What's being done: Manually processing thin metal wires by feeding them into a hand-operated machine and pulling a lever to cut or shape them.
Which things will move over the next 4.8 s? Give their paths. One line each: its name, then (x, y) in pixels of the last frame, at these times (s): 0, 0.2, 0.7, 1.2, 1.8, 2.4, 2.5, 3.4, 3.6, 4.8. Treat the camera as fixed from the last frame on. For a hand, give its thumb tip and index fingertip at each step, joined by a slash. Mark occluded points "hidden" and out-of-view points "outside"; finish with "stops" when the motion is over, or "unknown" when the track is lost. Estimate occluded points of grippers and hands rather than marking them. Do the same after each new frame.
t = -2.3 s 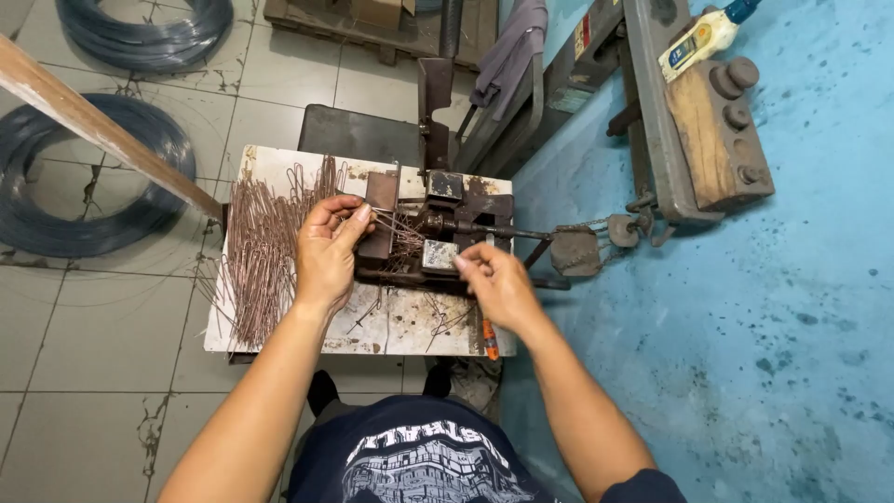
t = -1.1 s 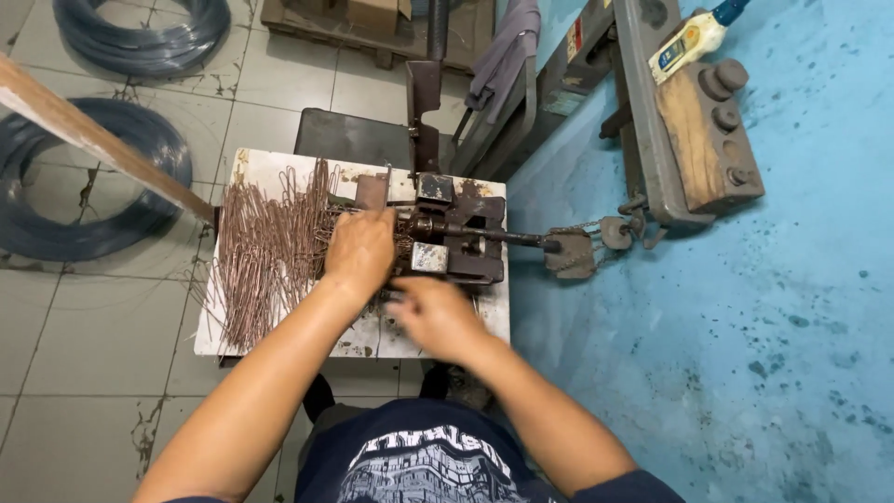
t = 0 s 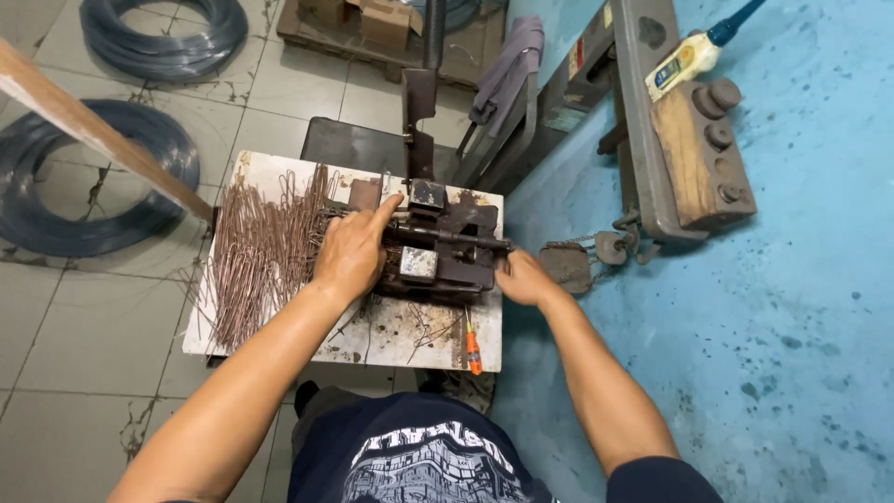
metal hand crank: (506, 254) (505, 277) (511, 289) (530, 205) (497, 269) (504, 219) (505, 246) (503, 271) (522, 226) (512, 200)
hinged metal lever with black handle: (422, 87) (422, 87) (427, 94) (426, 251) stops
left hand: (373, 254)/(393, 201) (374, 246)/(387, 196) (468, 17)/outside (459, 325)/(443, 322) (450, 350)/(435, 341) (441, 345)/(434, 344) (440, 345)/(434, 343) (441, 342)/(434, 342) (439, 344)/(433, 343) (446, 341)/(439, 341)
right hand: (497, 271)/(505, 280) (496, 317)/(490, 300) (516, 351)/(518, 337) (569, 180)/(578, 158) (497, 325)/(494, 309) (507, 202)/(504, 197) (496, 279)/(500, 281) (501, 342)/(508, 331) (570, 274)/(569, 266) (521, 174)/(521, 164)

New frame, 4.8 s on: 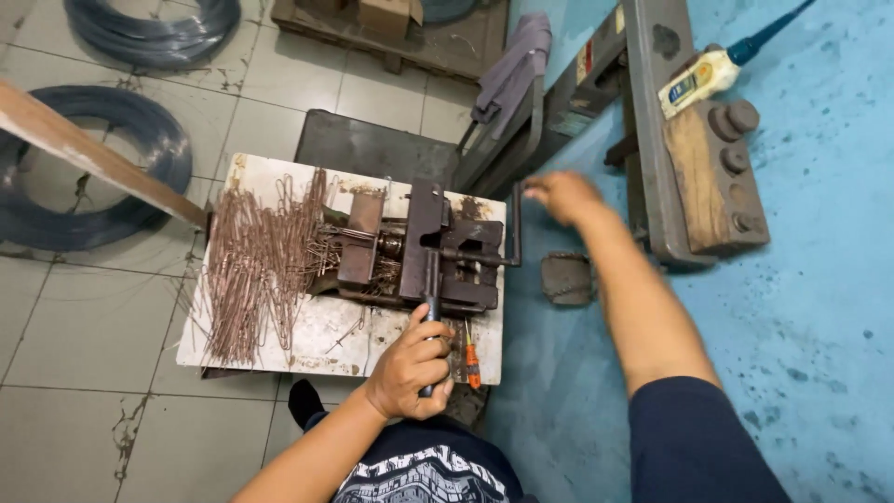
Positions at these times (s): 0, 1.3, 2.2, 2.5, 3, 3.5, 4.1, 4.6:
metal hand crank: (517, 224) (551, 334) (507, 293) stops
hinged metal lever with black handle: (432, 277) (453, 141) (429, 105) stops
looped copper wire: hidden hidden hidden hidden hidden (231, 277) (348, 277) (392, 248)
left hand: (447, 382)/(440, 379) (501, 113)/(467, 91) (301, 195)/(296, 185) (211, 293)/(196, 282) (240, 288)/(227, 283) (249, 267)/(239, 271) (336, 252)/(313, 231) (337, 244)/(328, 239)
right hand: (526, 194)/(526, 183) (544, 390)/(567, 390) (501, 345)/(516, 312) (476, 352)/(490, 323) (456, 374)/(468, 349) (455, 376)/(464, 353) (384, 338)/(381, 328) (461, 273)/(463, 269)

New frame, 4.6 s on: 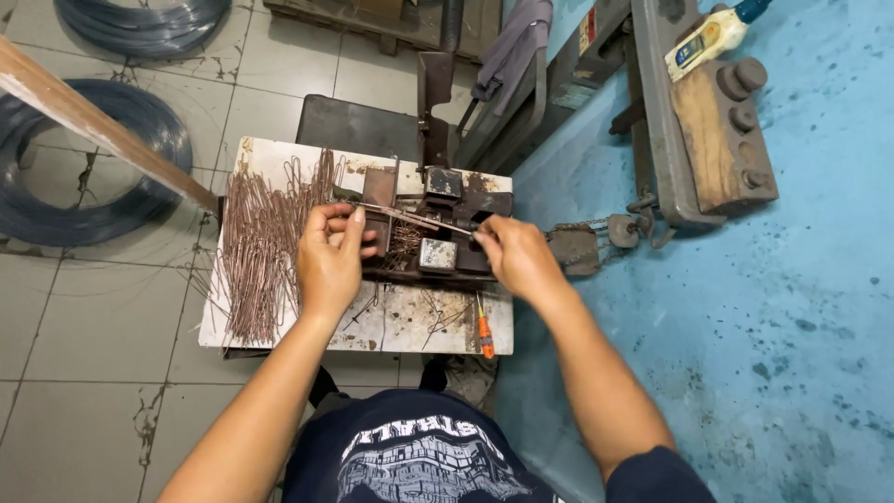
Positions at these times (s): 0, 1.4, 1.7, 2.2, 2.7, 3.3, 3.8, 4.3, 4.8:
metal hand crank: (548, 236) (548, 236) (542, 236) (539, 202) (534, 268) (604, 223) (520, 234) (555, 223) (517, 247)
hinged metal lever with black handle: (439, 73) (439, 73) (439, 73) (439, 73) (439, 73) (455, 218) (445, 246) stops
left hand: (360, 216)/(350, 212) (392, 229)/(400, 221) (393, 231)/(400, 217) (397, 250)/(417, 188) (440, 127)/(422, 90) (523, 226)/(496, 227) (482, 354)/(462, 332) (475, 350)/(464, 335) (470, 347)/(460, 334)
right hand: (480, 240)/(481, 237) (551, 264)/(563, 253) (515, 258)/(517, 237) (522, 247)/(534, 188) (517, 334)/(515, 295) (603, 270)/(601, 242) (517, 250)/(510, 242) (602, 263)/(596, 249) (506, 311)/(523, 306)

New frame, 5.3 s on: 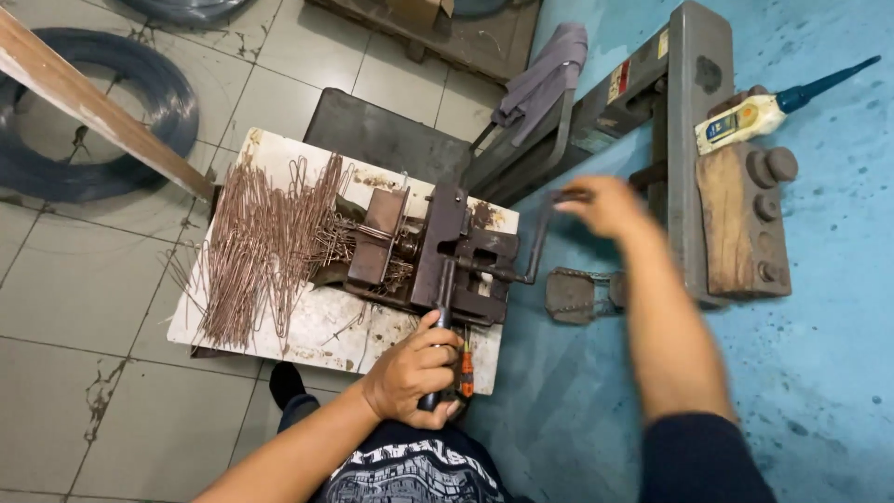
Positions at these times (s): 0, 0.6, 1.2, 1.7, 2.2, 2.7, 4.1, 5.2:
metal hand crank: (539, 239) (574, 283) (526, 336) (561, 244) (527, 279) (559, 372) (607, 420) (500, 366)
hinged metal lever with black handle: (444, 284) (444, 283) (446, 282) (445, 284) (446, 284) (455, 281) (469, 111) (469, 111)
left hand: (450, 405)/(439, 388) (451, 404)/(440, 388) (450, 404)/(442, 389) (457, 403)/(444, 390) (462, 407)/(448, 387) (485, 403)/(463, 384) (413, 257)/(411, 253) (258, 286)/(260, 269)
right hand: (558, 208)/(560, 195) (609, 302)/(624, 287) (516, 401)/(515, 380) (571, 202)/(574, 187) (523, 277)/(518, 271) (523, 380)/(531, 400) (543, 367)/(544, 392) (483, 361)/(492, 343)

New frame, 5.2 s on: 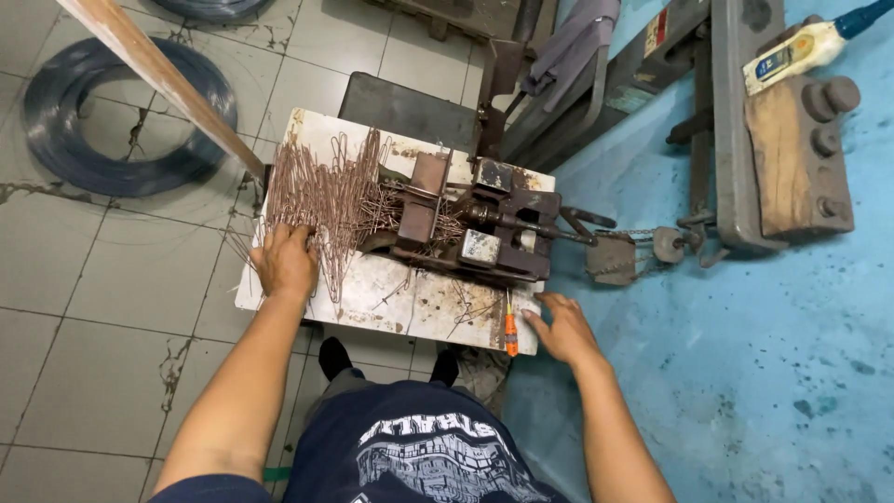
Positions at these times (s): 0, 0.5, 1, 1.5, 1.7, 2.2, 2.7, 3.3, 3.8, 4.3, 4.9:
metal hand crank: (577, 226) (577, 226) (577, 226) (577, 226) (577, 226) (577, 226) (577, 226) (577, 226) (577, 226) (577, 226) (612, 255)
looped copper wire: hidden hidden hidden hidden hidden (313, 203) (370, 214) (452, 201) (460, 204) (450, 199) hidden
left hand: (311, 251)/(311, 236) (305, 238)/(312, 231) (299, 244)/(295, 232) (302, 231)/(300, 226) (306, 221)/(301, 214) (317, 196)/(317, 188) (349, 181)/(343, 171) (419, 203)/(406, 198) (450, 238)/(446, 200) (449, 227)/(448, 214) (438, 213)/(448, 202)
right hand: (526, 313)/(534, 297) (516, 337)/(522, 321) (501, 339)/(506, 322) (490, 331)/(493, 312) (485, 333)/(489, 313) (478, 339)/(483, 320) (457, 302)/(460, 274) (517, 226)/(515, 228) (506, 212)/(503, 220) (439, 278)/(442, 272) (563, 269)/(564, 267)

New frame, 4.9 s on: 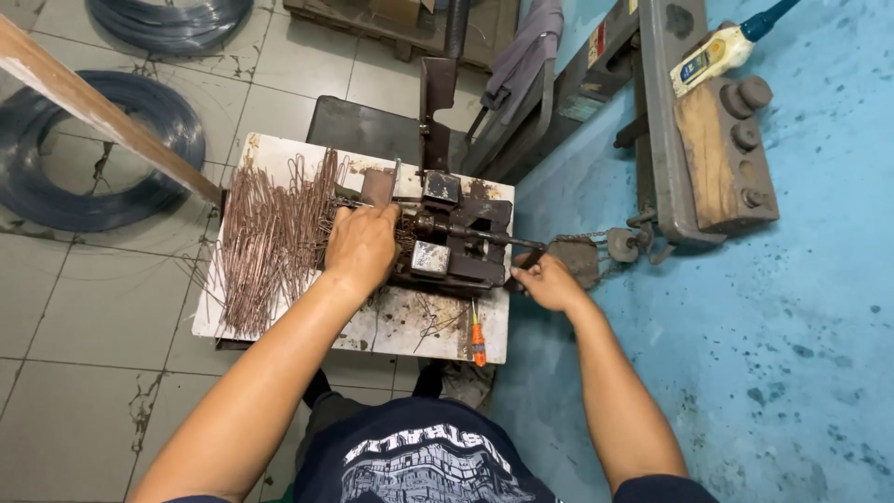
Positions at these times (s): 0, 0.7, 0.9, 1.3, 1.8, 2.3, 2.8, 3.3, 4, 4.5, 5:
metal hand crank: (529, 257) (518, 267) (525, 264) (545, 279) (549, 190) (511, 248) (543, 196) (504, 254) (513, 231) (538, 196) (506, 261)
hinged metal lever with black handle: (440, 80) (440, 80) (440, 80) (445, 88) (438, 247) stops
left hand: (383, 228)/(395, 216) (389, 249)/(404, 198) (417, 184)/(401, 156) (497, 21)/outside (467, 326)/(459, 321) (467, 357)/(447, 338) (460, 353)/(448, 339) (453, 350)/(444, 337) (451, 350)/(443, 338) (452, 352)/(444, 342) (459, 348)/(445, 337)
right hand: (515, 275)/(518, 273) (511, 294)/(514, 278) (491, 328)/(511, 285) (524, 352)/(527, 335) (577, 167)/(580, 147) (503, 297)/(506, 289) (594, 220)/(598, 207) (505, 330)/(506, 310) (520, 233)/(518, 230) (593, 222)/(599, 211) (514, 323)/(516, 318)

